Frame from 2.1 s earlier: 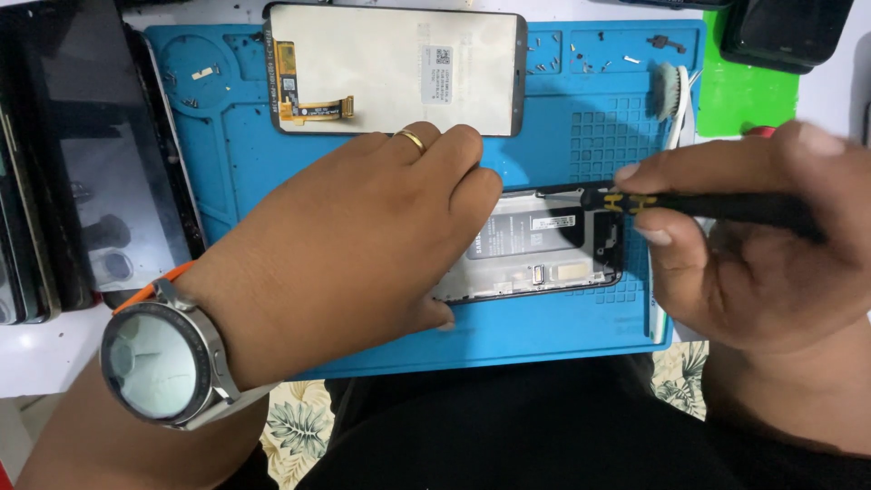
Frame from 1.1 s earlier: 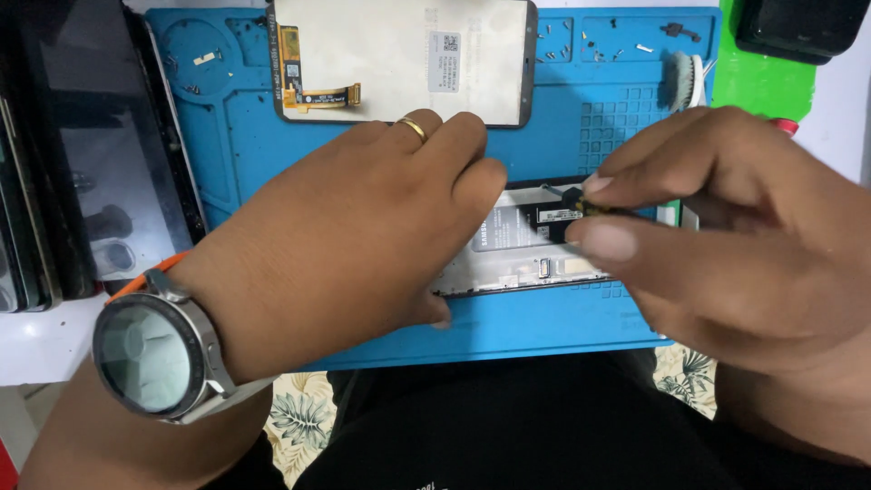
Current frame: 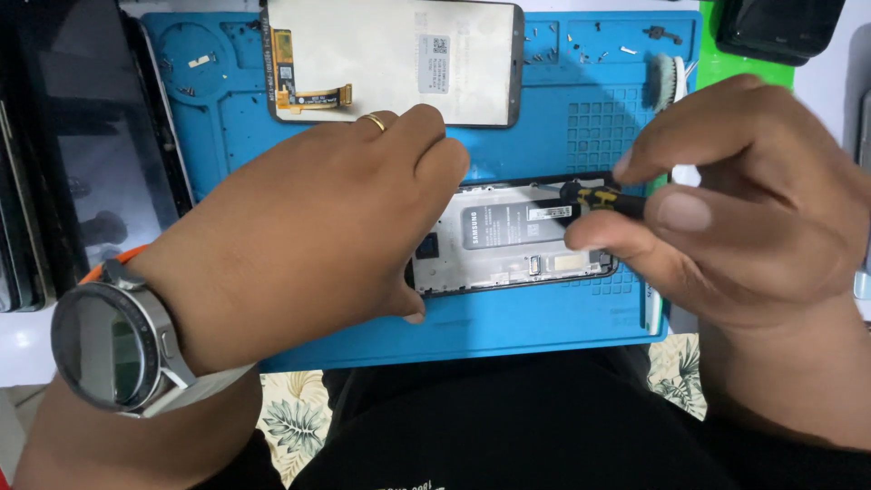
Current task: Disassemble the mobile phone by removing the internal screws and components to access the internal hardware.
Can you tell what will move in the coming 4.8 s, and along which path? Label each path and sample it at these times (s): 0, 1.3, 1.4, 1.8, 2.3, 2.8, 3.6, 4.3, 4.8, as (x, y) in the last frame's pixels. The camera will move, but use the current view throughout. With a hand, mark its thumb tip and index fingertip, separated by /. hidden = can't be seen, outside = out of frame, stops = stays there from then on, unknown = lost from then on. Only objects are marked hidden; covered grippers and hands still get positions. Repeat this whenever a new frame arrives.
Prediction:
black and yellow precision screwdriver: (619, 203) (599, 203) (618, 199) (613, 205) (630, 212) (680, 195) (758, 141) (769, 107) (762, 106)
left hand: (401, 309)/(420, 204) (409, 309)/(420, 210) (412, 308)/(423, 209) (411, 310)/(421, 209) (435, 307)/(428, 208) (530, 219)/(513, 195) (465, 186)/(511, 197) (554, 164)/(530, 200) (529, 170)/(517, 197)
right hand: (573, 244)/(663, 209) (619, 226)/(600, 208) (613, 222)/(598, 195) (607, 219)/(627, 199) (609, 224)/(671, 216) (640, 215)/(794, 131) (728, 143)/(703, 123) (747, 108)/(735, 84) (734, 111)/(734, 77)

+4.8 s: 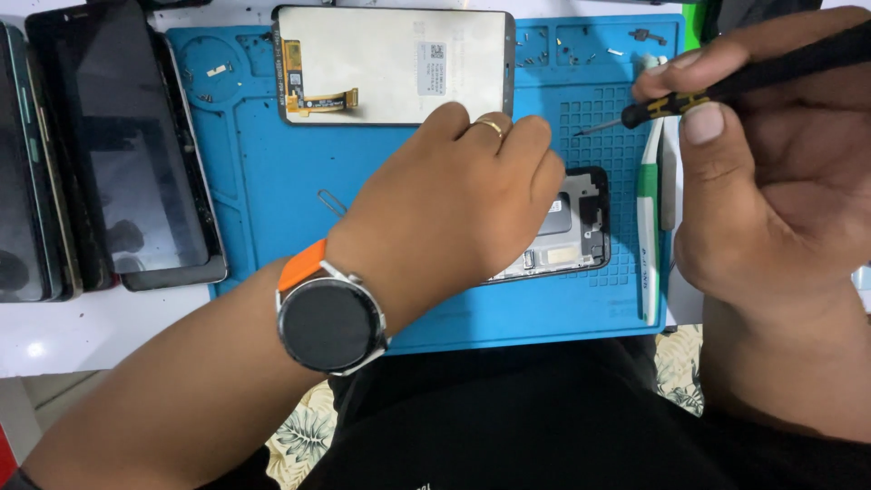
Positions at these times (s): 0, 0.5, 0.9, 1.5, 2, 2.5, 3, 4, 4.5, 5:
black and yellow precision screwdriver: (728, 90) (719, 86) (720, 87) (735, 97) (608, 178) (597, 91) (523, 61) (635, 68) (728, 73) (661, 107)
opened Samsung phone body: (512, 229) (512, 229) (512, 229) (512, 229) (512, 229) (512, 229) (501, 236) (554, 150) (496, 98) (521, 168)
left hand: (520, 161)/(511, 187) (535, 153)/(518, 182) (505, 157)/(508, 170) (533, 160)/(524, 169) (562, 158)/(575, 182) (501, 289)/(484, 199) (471, 294)/(472, 209) (528, 158)/(486, 143) (494, 110)/(497, 25) (476, 72)/(432, 41)
right hand: (702, 95)/(702, 65) (697, 86)/(700, 61) (697, 95)/(712, 57) (696, 139)/(748, 42) (592, 164)/(591, 150) (584, 105)/(602, 95) (564, 78)/(529, 52) outside (624, 109)/(595, 54) (598, 157)/(569, 124)

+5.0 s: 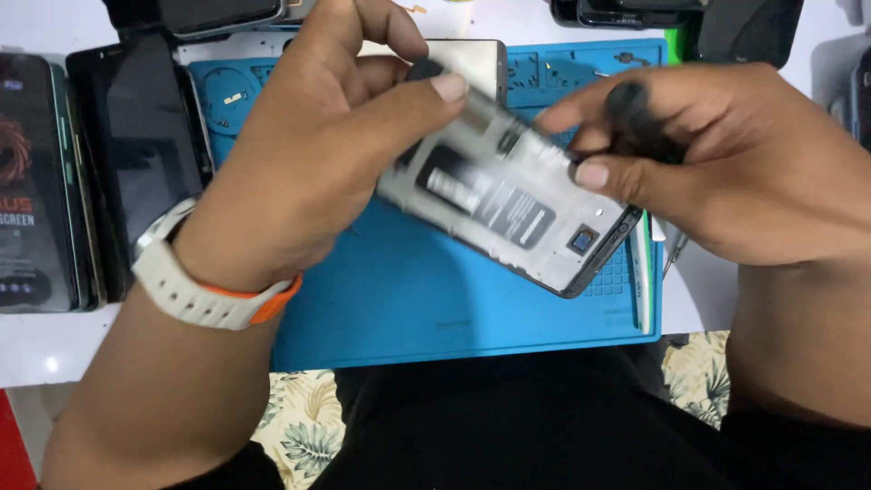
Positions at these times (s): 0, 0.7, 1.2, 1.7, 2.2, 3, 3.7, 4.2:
black and yellow precision screwdriver: (637, 125) (727, 83) (684, 161) (639, 167) (565, 194) (575, 212) (568, 208) (562, 205)
opened Samsung phone body: (506, 184) (478, 241) (472, 244) (471, 243) (473, 244) stops
left hand: (459, 100)/(421, 73) (431, 206)/(396, 222) (413, 205)/(334, 210) (409, 201)/(361, 232) (408, 199)/(359, 224) (413, 201)/(374, 228) (426, 200)/(393, 228) (466, 214)/(441, 209)
right hand: (582, 172)/(553, 141) (781, 67)/(668, 54) (623, 195)/(631, 144) (598, 194)/(639, 107) (557, 218)/(557, 198) (598, 213)/(543, 223) (574, 220)/(562, 196) (574, 229)/(580, 191)

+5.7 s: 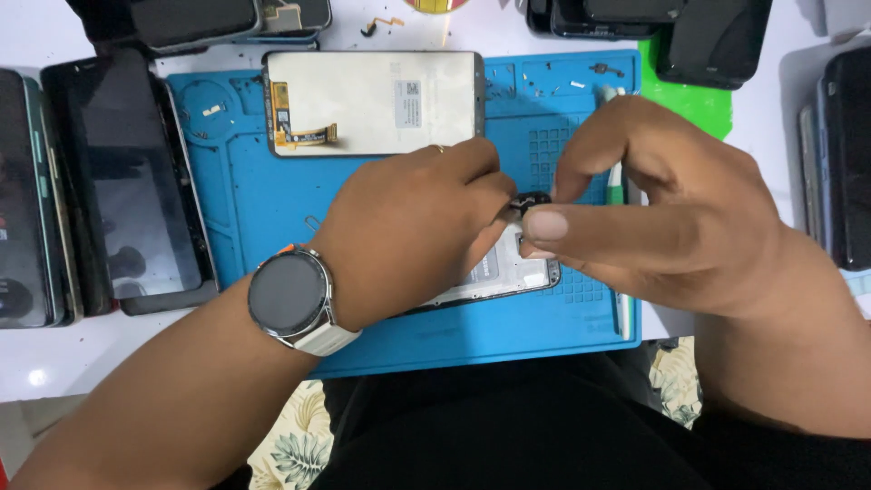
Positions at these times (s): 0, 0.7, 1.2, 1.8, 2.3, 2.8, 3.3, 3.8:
black and yellow precision screwdriver: (533, 203) (563, 212) (588, 200) (709, 77) (695, 77) (693, 75) (703, 71) (686, 80)
left hand: (492, 222)/(482, 218) (492, 217)/(478, 225) (487, 218)/(488, 216) (432, 220)/(480, 214) (492, 189)/(497, 212) (493, 201)/(498, 214) (476, 93)/(507, 72) (466, 98)/(512, 27)
right hand: (539, 235)/(544, 228) (569, 224)/(559, 183) (584, 205)/(551, 183) (689, 84)/(659, 71) (700, 79)/(665, 54) (697, 70)/outside (699, 55)/(692, 43) (687, 78)/(675, 55)

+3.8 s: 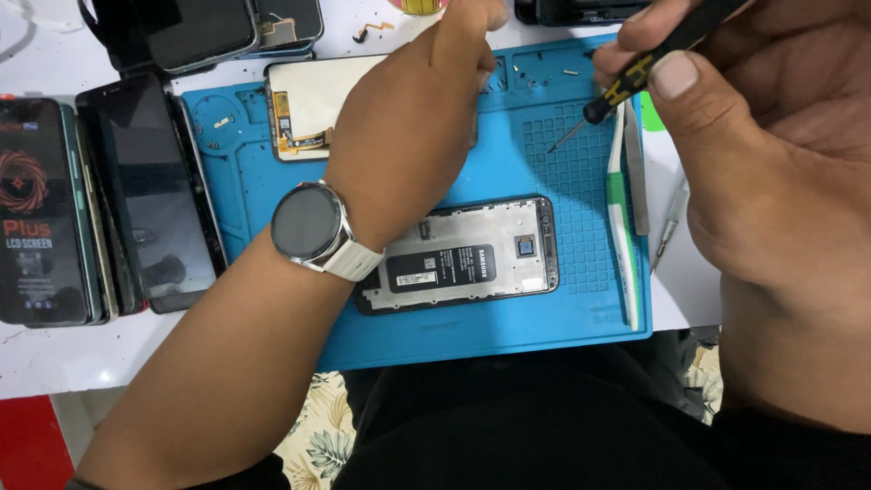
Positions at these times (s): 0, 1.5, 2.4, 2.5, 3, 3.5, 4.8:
black and yellow precision screwdriver: (656, 57) hidden (553, 197) (587, 202) (586, 196) hidden (590, 198)
left hand: (454, 93)/(490, 20) (458, 319)/(455, 214) (460, 317)/(460, 210) (460, 318)/(465, 208) (459, 318)/(462, 211) (458, 309)/(499, 224) (511, 238)/(502, 210)
right hand: (654, 55)/(645, 33) (615, 275)/(555, 232) (560, 218)/(546, 222) (577, 228)/(548, 228) (596, 212)/(550, 224) (602, 208)/(555, 203) (612, 213)/(547, 161)

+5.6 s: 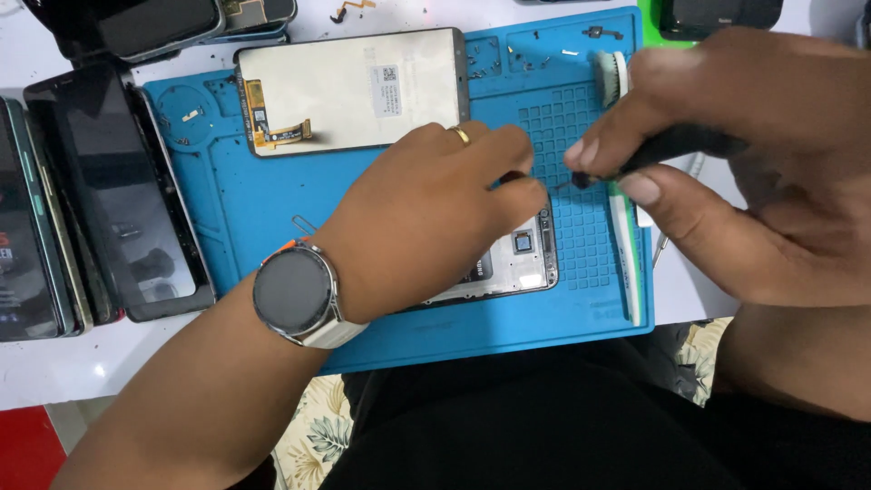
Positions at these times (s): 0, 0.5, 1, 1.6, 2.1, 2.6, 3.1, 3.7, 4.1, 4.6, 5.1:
black and yellow precision screwdriver: (651, 152) (652, 142) (650, 140) (633, 152) (601, 181) (556, 209) (609, 215) (605, 204) (610, 201) (609, 204) (579, 200)
left hand: (466, 194)/(499, 202) (503, 175)/(509, 202) (500, 174)/(508, 205) (451, 85)/(487, 72) (446, 79)/(477, 51) (444, 87)/(476, 60) (503, 238)/(499, 195) (502, 238)/(494, 198) stops
right hand: (651, 192)/(667, 59) (636, 174)/(630, 77) (634, 169)/(639, 67) (610, 175)/(614, 87) (593, 221)/(579, 142) (623, 282)/(553, 236) (606, 262)/(595, 197) (618, 274)/(572, 238) (599, 249)/(586, 177) (610, 257)/(585, 188) (623, 248)/(576, 223)

